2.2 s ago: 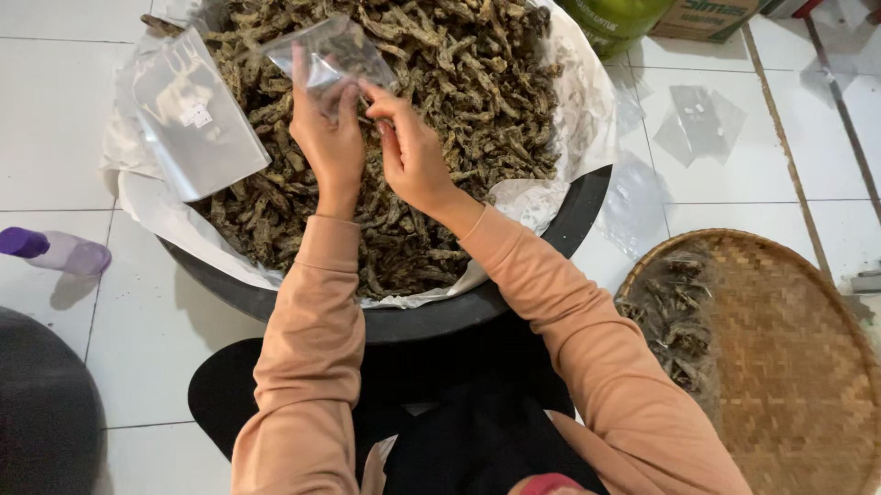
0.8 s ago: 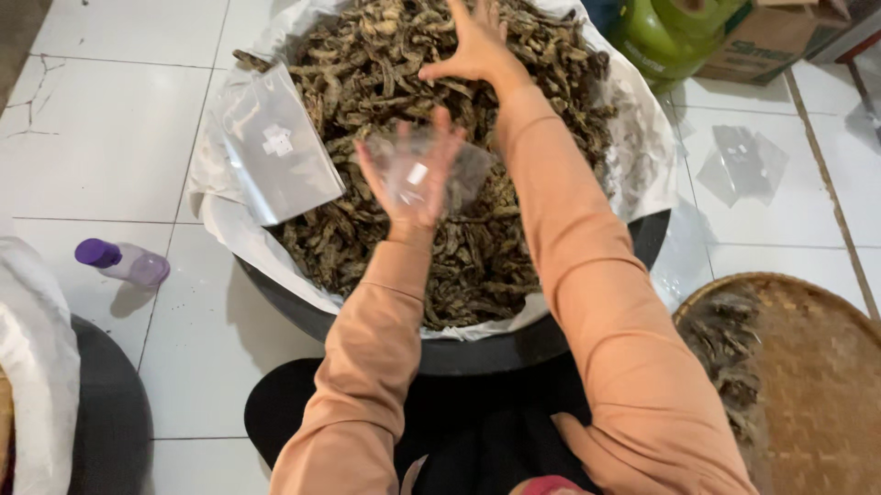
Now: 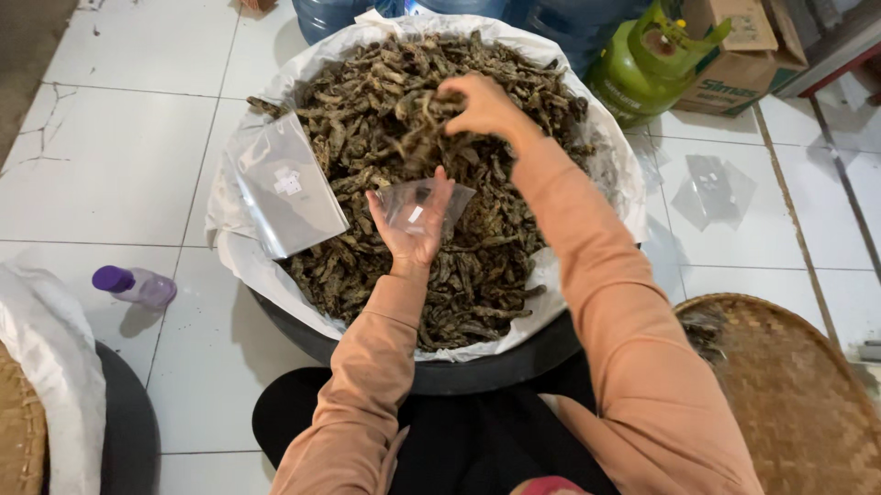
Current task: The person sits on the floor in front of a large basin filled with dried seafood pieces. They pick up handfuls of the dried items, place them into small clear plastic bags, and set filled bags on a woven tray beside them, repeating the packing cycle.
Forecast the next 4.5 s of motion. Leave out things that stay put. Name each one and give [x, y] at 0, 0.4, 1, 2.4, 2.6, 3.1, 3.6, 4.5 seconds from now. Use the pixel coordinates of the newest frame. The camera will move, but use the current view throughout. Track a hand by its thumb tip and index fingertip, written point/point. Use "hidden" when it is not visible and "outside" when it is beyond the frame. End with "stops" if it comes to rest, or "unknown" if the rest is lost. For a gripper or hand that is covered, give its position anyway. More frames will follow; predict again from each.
small clear plastic bag: [424, 206] [441, 177] [435, 181] [429, 159] [425, 157] [425, 153] [418, 172] [411, 156]
handful of dried seafood: [429, 121] [534, 76] [469, 149] hidden hidden hidden hidden hidden
handful of dried seafood: hidden hidden hidden [537, 102] [513, 115] [453, 116] [466, 161] [443, 159]
left hand: [365, 191]/[418, 174] [385, 190]/[426, 169] [378, 199]/[419, 178] [366, 175]/[406, 156] [365, 173]/[403, 154] [363, 176]/[400, 156] [373, 163]/[387, 157] [353, 147]/[374, 132]
right hand: [440, 130]/[433, 90] [533, 93]/[532, 66] [494, 170]/[478, 137] [535, 110]/[525, 94] [535, 113]/[512, 106] [461, 121]/[455, 91] [511, 144]/[518, 146] [473, 185]/[470, 187]

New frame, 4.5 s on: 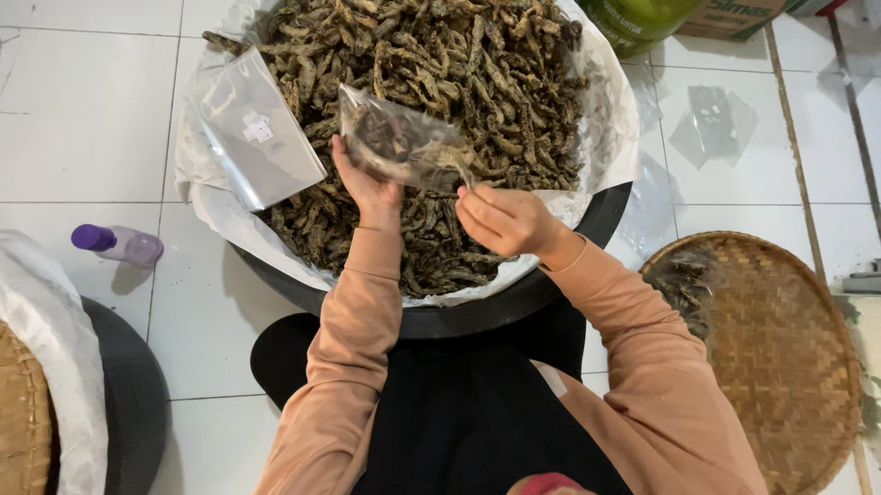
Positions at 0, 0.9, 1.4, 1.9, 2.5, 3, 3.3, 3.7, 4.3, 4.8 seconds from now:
small clear plastic bag: [399, 142] [406, 138] [403, 128] [403, 142] [395, 136] [401, 143] [446, 157] [697, 241] [716, 294] [782, 302]
dried seafood piece: hidden hidden [536, 102] [426, 148] hidden hidden hidden hidden hidden hidden
left hand: [336, 138]/[357, 117] [348, 141]/[372, 117] [345, 135]/[361, 110] [363, 143]/[383, 123] [339, 142]/[360, 116] [377, 141]/[402, 124] [448, 155]/[465, 152] [601, 270]/[603, 253] [335, 201]/[327, 159] [319, 146]/[315, 141]
right hand: [466, 192]/[464, 197] [441, 184]/[436, 178] [532, 105]/[539, 88] [439, 160]/[435, 147] [497, 128]/[503, 115] [459, 175]/[434, 142] [476, 191]/[472, 164] [657, 276]/[697, 252] [739, 317]/[758, 317] [770, 224]/[791, 214]

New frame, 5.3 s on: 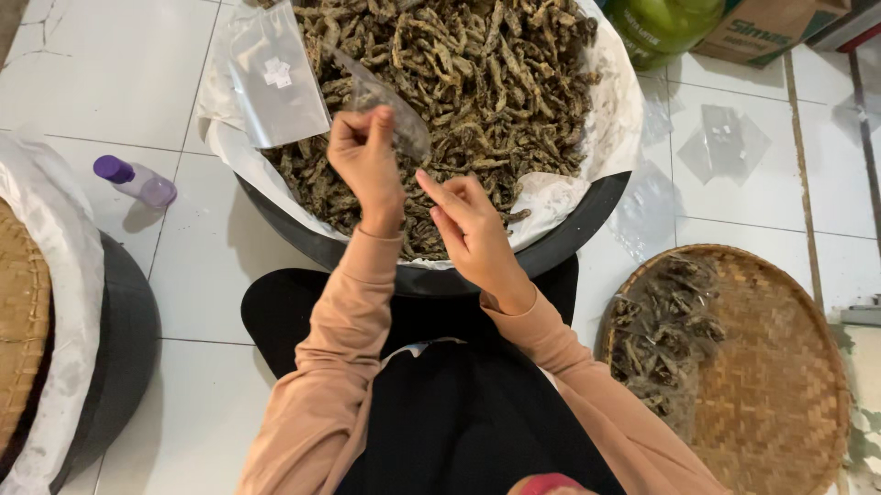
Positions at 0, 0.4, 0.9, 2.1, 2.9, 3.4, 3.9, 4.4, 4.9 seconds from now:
small clear plastic bag: [383, 103] [391, 129] [401, 185] [357, 183] [409, 163] [421, 134] [437, 139] [419, 134] [425, 133]
handful of dried seafood: hidden hidden hidden hidden [444, 31] [516, 27] [482, 123] [472, 96] [467, 101]
left hand: [382, 109]/[378, 126] [442, 137]/[424, 154] [451, 186]/[434, 140] [338, 160]/[295, 121] [349, 156]/[377, 154] [368, 149]/[398, 133] [375, 160]/[413, 146] [366, 181]/[406, 146] [371, 168]/[403, 158]
right hand: [434, 213]/[419, 178] [464, 199]/[455, 168] [480, 207]/[478, 192] [380, 226]/[356, 201] [434, 45]/outside [521, 57]/[509, 7] [505, 137]/[464, 98] [488, 123]/[464, 49] [459, 104]/[469, 60]

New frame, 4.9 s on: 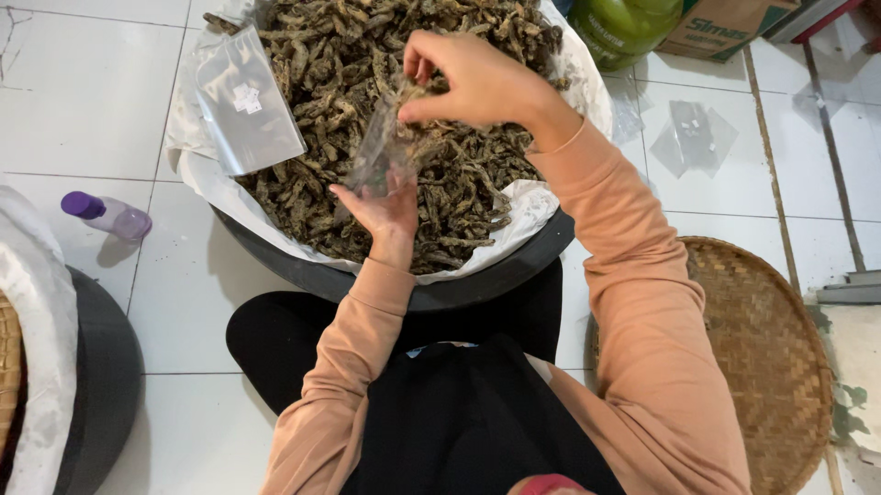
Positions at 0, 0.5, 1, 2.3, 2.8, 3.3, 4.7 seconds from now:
small clear plastic bag: [385, 148] [393, 156] [392, 152] [354, 129] [380, 143] [397, 141] [398, 146]
handful of dried seafood: [416, 117] [408, 154] [395, 150] hidden hidden hidden hidden
left hand: [329, 189]/[366, 175] [325, 196]/[360, 158] [322, 166]/[356, 138] [307, 151]/[330, 117] [299, 142]/[305, 121] [339, 137]/[341, 121] [350, 174]/[362, 150]
right hand: [406, 120]/[414, 74] [422, 103]/[397, 72] [434, 149]/[431, 143] [405, 193]/[412, 131] [428, 172]/[415, 149] [418, 158]/[400, 139] [485, 112]/[526, 92]

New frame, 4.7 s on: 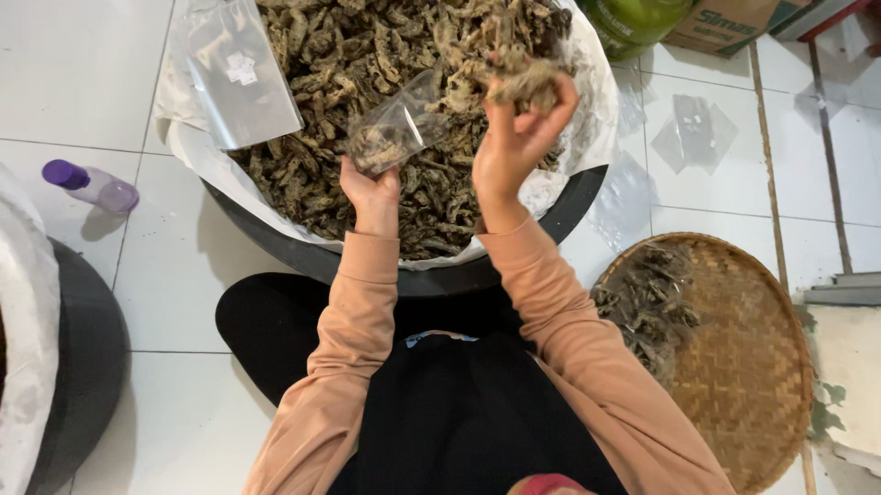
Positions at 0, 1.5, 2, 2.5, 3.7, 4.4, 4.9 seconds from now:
small clear plastic bag: [395, 128] [395, 129] [398, 124] [394, 127] [385, 125] [392, 127] [538, 139]
handful of dried seafood: [520, 85] [439, 103] [436, 124] [445, 117] hidden hidden hidden
left hand: [342, 156]/[357, 131] [351, 147]/[363, 120] [351, 141]/[366, 113] [343, 147]/[358, 120] [349, 144]/[367, 118] [371, 138]/[394, 118] [501, 151]/[533, 155]
right hand: [493, 95]/[538, 75] [453, 103]/[462, 99] [456, 112]/[453, 105] [457, 117]/[463, 113] [449, 132]/[443, 108] [427, 175]/[432, 121] [591, 153]/[598, 161]

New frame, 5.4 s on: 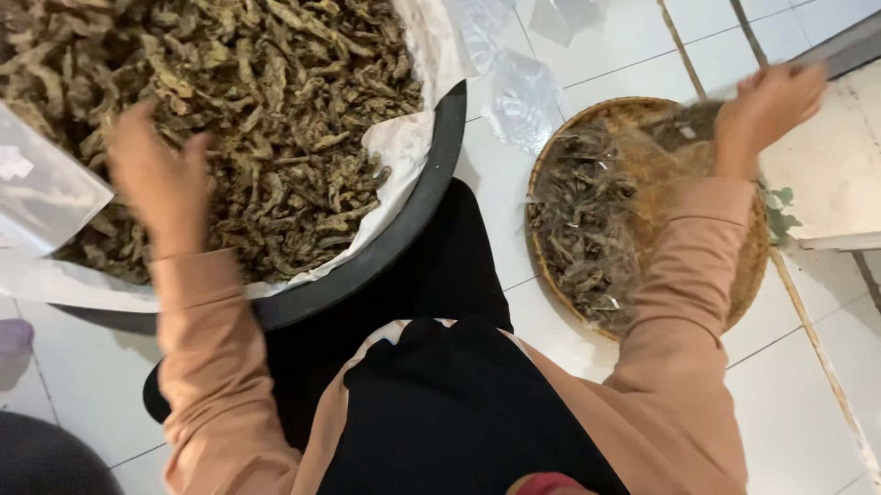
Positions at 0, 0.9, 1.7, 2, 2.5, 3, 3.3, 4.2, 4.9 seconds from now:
small clear plastic bag: [674, 135] [567, 161] [567, 161] [567, 161] [567, 161] [567, 161] [567, 161] [567, 161] hidden
small clear plastic bag: hidden outside [124, 100] [124, 126] [236, 104] [190, 143] [91, 244] [178, 126] [182, 154]
handful of dried seafood: hidden hidden hidden hidden hidden hidden hidden outside [225, 42]
left hand: [209, 144]/[154, 112] [30, 167]/[19, 159] [234, 140]/[194, 140] [210, 154]/[145, 147] [321, 223]/[283, 176] [258, 200]/[205, 147] outside [117, 191]/[164, 154] [112, 195]/[147, 162]
right hand: [771, 71]/[769, 79] [497, 69]/[503, 67] [278, 171]/[236, 131] [273, 184]/[224, 145] [279, 172]/[256, 113] [218, 209]/[163, 170] [217, 267]/[138, 239] [207, 7]/outside [261, 64]/[226, 54]

